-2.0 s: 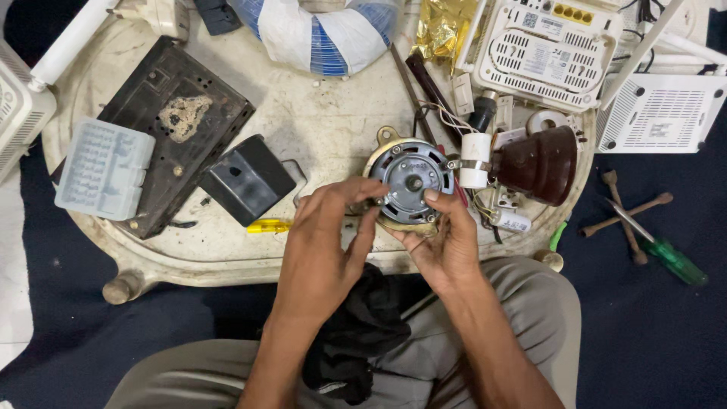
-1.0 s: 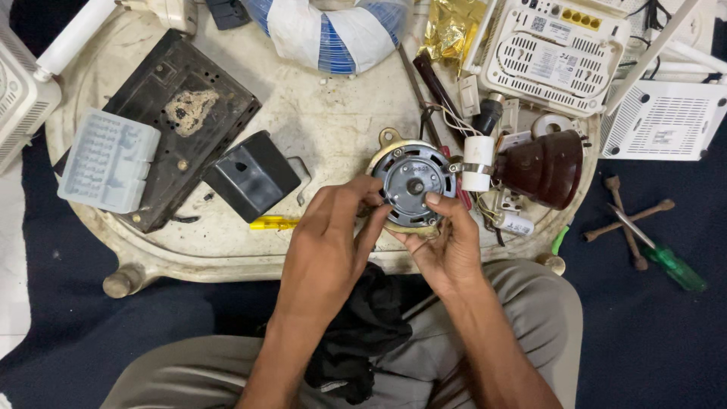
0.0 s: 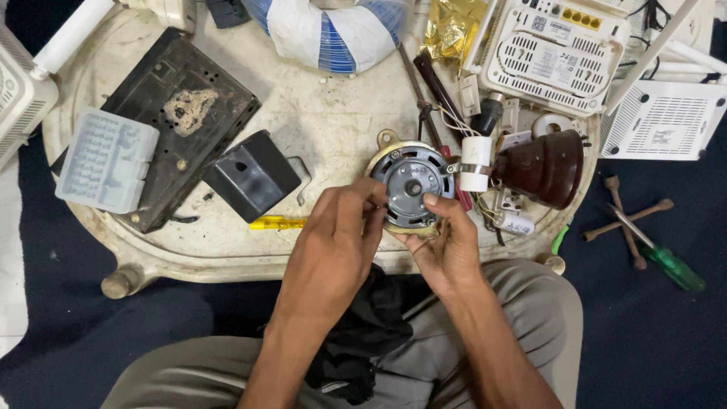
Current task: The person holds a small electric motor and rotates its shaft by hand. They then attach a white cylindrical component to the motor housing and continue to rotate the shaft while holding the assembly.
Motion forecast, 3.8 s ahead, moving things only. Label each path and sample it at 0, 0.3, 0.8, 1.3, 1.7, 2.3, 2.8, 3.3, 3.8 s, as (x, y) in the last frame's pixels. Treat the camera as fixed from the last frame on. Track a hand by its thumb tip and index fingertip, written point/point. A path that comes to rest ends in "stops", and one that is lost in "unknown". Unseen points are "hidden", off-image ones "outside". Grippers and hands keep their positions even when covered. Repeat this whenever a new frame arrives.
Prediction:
small electric motor with white capacitor: (412, 186) (417, 183) (414, 186) (408, 187) (404, 187) (400, 187) (396, 187) (399, 189) (399, 204)
left hand: (383, 214)/(373, 187) (382, 211)/(373, 185) (382, 216)/(370, 190) (424, 239)/(416, 213) (419, 236)/(413, 215) (419, 242)/(422, 214) (416, 229)/(412, 202) (412, 225)/(401, 188) (380, 192)/(369, 173)
right hand: (432, 197)/(415, 184) (437, 195)/(425, 170) (433, 196)/(413, 186) (429, 193)/(413, 195) (425, 200)/(412, 205) (428, 202)/(412, 205) (426, 204)/(416, 209) (422, 198)/(411, 203) (419, 221)/(410, 190)

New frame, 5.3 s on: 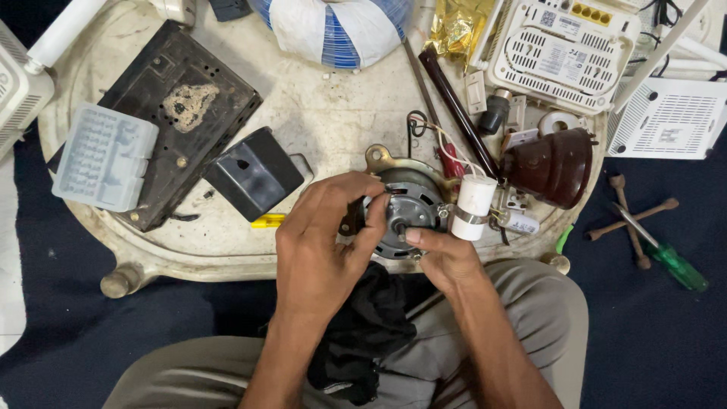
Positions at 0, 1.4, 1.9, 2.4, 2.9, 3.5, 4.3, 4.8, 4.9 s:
small electric motor with white capacitor: (403, 211) (399, 211) (397, 212) (396, 213) (401, 212) (399, 210) (416, 186) (402, 181) (398, 182)
left hand: (385, 203)/(372, 185) (388, 202)/(373, 178) (385, 196)/(371, 179) (386, 194)/(370, 179) (386, 197)/(382, 177) (392, 199)/(372, 172) (349, 176)/(351, 162) (328, 168)/(352, 159) (329, 165)/(348, 151)
right hand: (413, 239)/(408, 201) (414, 225)/(399, 199) (414, 225)/(397, 196) (412, 227)/(392, 201) (418, 230)/(396, 197) (416, 224)/(399, 198) (431, 193)/(416, 174) (419, 185)/(402, 175) (417, 187)/(405, 179)

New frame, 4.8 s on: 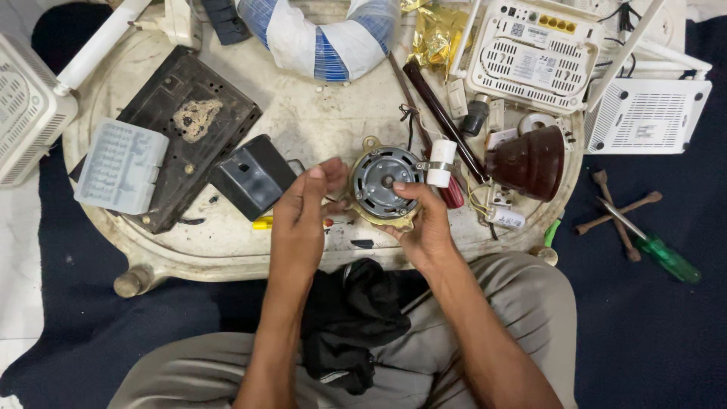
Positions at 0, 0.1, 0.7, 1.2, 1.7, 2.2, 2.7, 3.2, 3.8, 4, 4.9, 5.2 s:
small electric motor with white capacitor: (387, 184) (384, 186) (371, 201) (372, 197) (371, 194) (375, 189) (376, 186) (372, 188) (370, 184) (370, 184) (364, 195) (364, 194)
left hand: (316, 171)/(339, 165) (317, 168)/(336, 158) (336, 164)/(347, 179) (333, 161)/(346, 179) (324, 159)/(342, 168) (337, 165)/(348, 176) (338, 162)/(346, 175) (329, 164)/(341, 175) (325, 166)/(330, 168) (353, 174)/(335, 158) (345, 171)/(337, 157) (349, 176)/(340, 160)
right hand: (403, 186)/(388, 179) (401, 189)/(391, 183) (385, 204)/(374, 199) (384, 198)/(371, 191) (379, 190)/(383, 175) (382, 175)/(383, 172) (381, 172)/(381, 170) (383, 173)/(383, 172) (380, 173)/(379, 167) (381, 172)/(381, 165) (373, 190)/(388, 163) (373, 190)/(386, 153)

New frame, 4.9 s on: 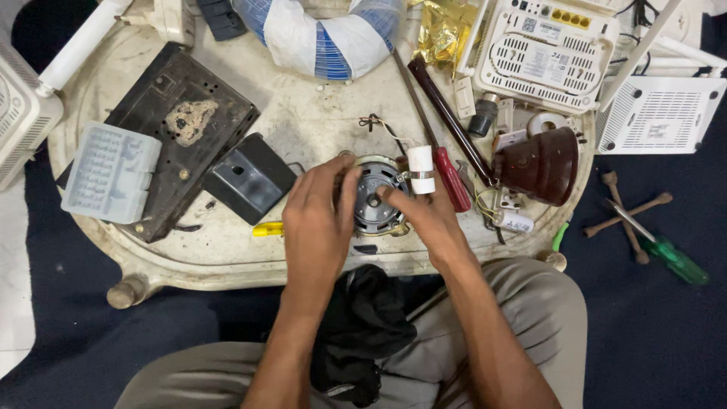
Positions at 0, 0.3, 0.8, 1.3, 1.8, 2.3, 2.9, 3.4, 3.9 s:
small electric motor with white capacitor: (374, 197) (374, 196) (377, 198) (383, 201) (384, 200) (383, 201) (382, 199) (381, 196) (389, 200)
left hand: (355, 173)/(346, 158) (358, 178)/(350, 161) (363, 181)/(357, 161) (368, 183)/(364, 170) (369, 187)/(367, 171) (371, 190)/(361, 174) (368, 185)/(362, 164) (372, 186)/(358, 164) (383, 193)/(365, 178)
right hand: (383, 191)/(398, 162) (383, 192)/(396, 153) (444, 155)/(419, 137) (379, 189)/(377, 140) (384, 192)/(381, 149) (383, 187)/(371, 154) (385, 176)/(371, 158) (386, 173)/(372, 154) (390, 175)/(376, 161)

